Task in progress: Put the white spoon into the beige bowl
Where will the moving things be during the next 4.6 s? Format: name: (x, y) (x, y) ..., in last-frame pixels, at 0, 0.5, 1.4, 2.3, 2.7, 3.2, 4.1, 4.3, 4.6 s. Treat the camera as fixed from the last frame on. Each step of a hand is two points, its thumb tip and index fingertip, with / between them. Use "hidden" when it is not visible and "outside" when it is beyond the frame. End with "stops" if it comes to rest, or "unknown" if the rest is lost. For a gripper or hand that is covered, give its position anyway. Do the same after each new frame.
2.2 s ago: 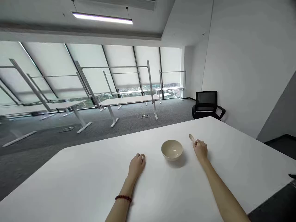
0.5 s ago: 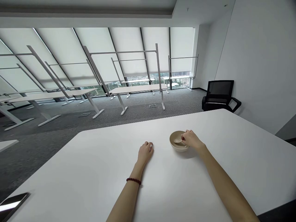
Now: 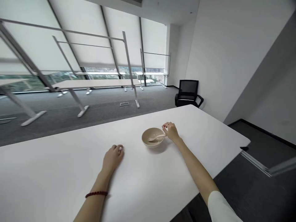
beige bowl: (153, 138) (153, 138) (153, 138) (153, 138) (153, 138) (150, 140) (121, 145) (124, 144) (124, 145)
left hand: (122, 150)/(123, 148) (123, 149)/(123, 147) (122, 150)/(124, 147) (125, 150)/(128, 146) (137, 145)/(137, 139) (145, 147)/(140, 140) (113, 152)/(115, 144) (114, 149)/(117, 143) (103, 146)/(101, 146)
right hand: (164, 126)/(163, 128) (171, 132)/(171, 131) (170, 135)/(170, 134) (163, 137)/(161, 137) (163, 137)/(163, 139) (160, 140)/(161, 141) (167, 135)/(168, 136) (164, 136)/(165, 135) (159, 141)/(160, 138)

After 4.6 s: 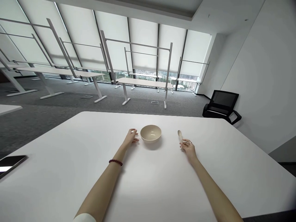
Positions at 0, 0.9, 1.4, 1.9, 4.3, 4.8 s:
white spoon: (181, 138) (175, 135) (177, 137) stops
left hand: (137, 130)/(135, 130) (137, 139)/(138, 139) (138, 139)/(138, 138) (138, 139)/(138, 139) (141, 143)/(141, 141) (141, 142)/(141, 141)
right hand: (181, 143)/(183, 141) (174, 139)/(174, 138) (177, 141)/(177, 137) (164, 143)/(163, 140) unknown

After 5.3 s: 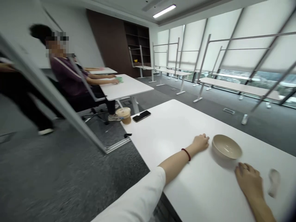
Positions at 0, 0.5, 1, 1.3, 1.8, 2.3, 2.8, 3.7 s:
white spoon: (274, 183) (274, 183) (274, 183) (274, 183) (276, 175) (258, 154) (239, 149) (232, 147)
right hand: (239, 168)/(239, 164) (255, 170)/(258, 167) (272, 180)/(281, 183) (273, 180)/(281, 182) (274, 180)/(274, 180) (260, 162)/(260, 164) (239, 151)/(238, 152) (232, 148)/(230, 149)

